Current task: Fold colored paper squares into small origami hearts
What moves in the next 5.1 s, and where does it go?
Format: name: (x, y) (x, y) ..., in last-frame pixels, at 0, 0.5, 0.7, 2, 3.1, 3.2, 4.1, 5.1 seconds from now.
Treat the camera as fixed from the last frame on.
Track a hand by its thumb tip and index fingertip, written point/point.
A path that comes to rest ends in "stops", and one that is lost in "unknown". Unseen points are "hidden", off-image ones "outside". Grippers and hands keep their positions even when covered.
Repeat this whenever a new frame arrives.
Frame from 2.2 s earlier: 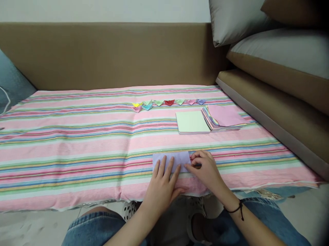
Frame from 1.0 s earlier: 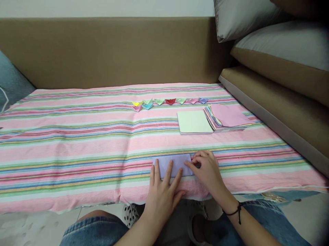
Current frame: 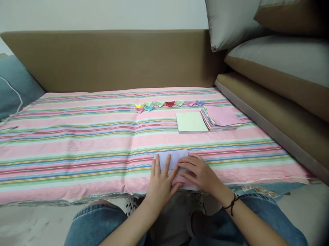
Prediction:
left hand: (181, 182)/(180, 163) (179, 185)/(174, 163) (178, 188)/(174, 163) (160, 194)/(166, 170) (160, 175)/(164, 167) (161, 176)/(165, 172) (160, 169)/(158, 165) (160, 169)/(164, 163)
right hand: (182, 173)/(177, 166) (181, 183)/(174, 171) (186, 181)/(180, 170) (178, 164)/(167, 155) (177, 172)/(172, 173) (179, 175)/(173, 174) (176, 165)/(180, 170) (177, 166)/(183, 169)

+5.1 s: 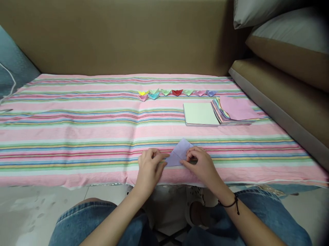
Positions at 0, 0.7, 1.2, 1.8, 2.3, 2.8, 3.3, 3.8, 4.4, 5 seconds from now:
light purple origami paper: (179, 153) (180, 152) (180, 153) (183, 149) (181, 151) (180, 151) (180, 150) (180, 151) (181, 150) (181, 180)
left hand: (165, 162)/(168, 156) (163, 161)/(173, 153) (163, 161)/(173, 154) (163, 161)/(172, 153) (158, 168)/(168, 157) (184, 186)/(178, 166) (176, 183)/(169, 173) (164, 177)/(160, 171) (165, 168)/(167, 166) (169, 159)/(165, 158)
right hand: (182, 159)/(189, 163) (175, 162)/(187, 161) (189, 160)/(191, 157) (180, 161)/(171, 161) (180, 161)/(170, 159) (180, 161)/(171, 162) (180, 162)/(170, 161) (180, 161)/(171, 161) (177, 166)/(173, 163) (179, 163)/(178, 165)

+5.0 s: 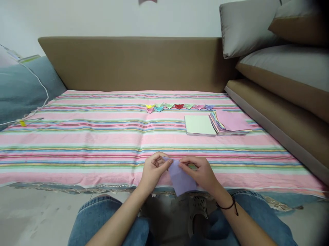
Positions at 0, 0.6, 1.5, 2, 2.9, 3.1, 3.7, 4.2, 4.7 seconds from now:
light purple origami paper: (182, 178) (181, 188) (182, 186) (189, 180) (179, 170) (174, 177) (179, 158) stops
left hand: (172, 160)/(169, 160) (174, 177)/(174, 181) (172, 174)/(172, 177) (165, 162)/(163, 168) (174, 162)/(163, 154) (176, 164)/(170, 159) (173, 168)/(177, 164) (173, 161)/(164, 166) (172, 160)/(163, 166)
right hand: (181, 164)/(180, 166) (178, 176)/(177, 182) (178, 172)/(179, 178) (186, 165)/(186, 171) (182, 161)/(182, 163) (180, 170)/(181, 167) (185, 164)/(184, 159) (181, 167)/(182, 161) (181, 165)/(182, 161)

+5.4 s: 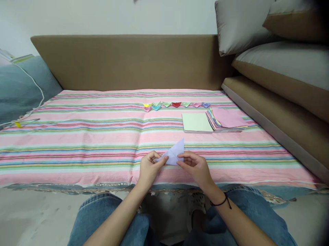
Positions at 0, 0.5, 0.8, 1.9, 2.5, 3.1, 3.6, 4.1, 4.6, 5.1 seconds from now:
light purple origami paper: (174, 154) (175, 153) (174, 152) (175, 151) (178, 151) (171, 164) (170, 157) (172, 157) (173, 158) (174, 159)
left hand: (168, 157)/(162, 163) (174, 161)/(164, 153) (177, 162)/(167, 155) (168, 157)/(158, 149) (162, 154)/(155, 146) (172, 164)/(168, 160) (172, 158)/(169, 157) (172, 158)/(173, 156) (169, 157)/(173, 153) (171, 160)/(174, 154)
right hand: (177, 162)/(178, 158) (178, 160)/(179, 157) (177, 159)/(178, 157) (179, 160)/(181, 155) (182, 159)/(183, 155) (179, 167)/(177, 162) (176, 161)/(170, 156) (174, 159)/(176, 151) stops

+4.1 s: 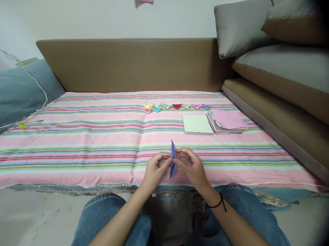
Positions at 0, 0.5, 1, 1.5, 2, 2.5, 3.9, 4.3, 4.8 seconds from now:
light purple origami paper: (173, 158) (174, 159) (175, 160) (179, 155) (177, 162) (174, 163) (168, 157) (169, 159) (174, 162)
left hand: (173, 159)/(174, 156) (171, 158)/(174, 154) (172, 161)/(175, 155) (178, 162)/(175, 148) (173, 162)/(177, 151) (168, 158)/(172, 151) (170, 161)/(167, 150) (172, 164)/(169, 152) (166, 157)/(161, 147)
right hand: (175, 159)/(177, 152) (179, 157)/(175, 150) (178, 157)/(175, 151) (178, 158)/(177, 153) (178, 159)/(176, 150) (179, 158)/(175, 153) (175, 161)/(174, 161) (176, 162)/(176, 159) (179, 163)/(180, 160)

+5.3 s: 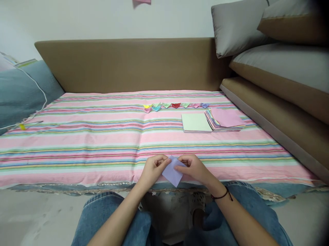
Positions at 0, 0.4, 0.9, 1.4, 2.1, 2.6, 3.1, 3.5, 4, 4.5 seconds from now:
light purple origami paper: (174, 171) (172, 170) (175, 165) (174, 166) (171, 169) (173, 158) (172, 150) (172, 154) (173, 155) (178, 158)
left hand: (172, 159)/(170, 165) (169, 156)/(165, 165) (171, 161)/(169, 153) (170, 160)/(170, 154) (172, 164)/(167, 150) (175, 165)/(168, 152) (175, 157)/(173, 153) (173, 156)/(174, 153) (167, 153)/(167, 156) (177, 159)/(179, 149)
right hand: (174, 167)/(175, 168) (175, 166)/(175, 166) (178, 159)/(178, 155) (182, 157)/(178, 152) (180, 162)/(176, 157) (182, 154)/(181, 157) (183, 150)/(181, 153) (181, 152)/(180, 156) (180, 154)/(181, 157) (179, 158)/(180, 157)

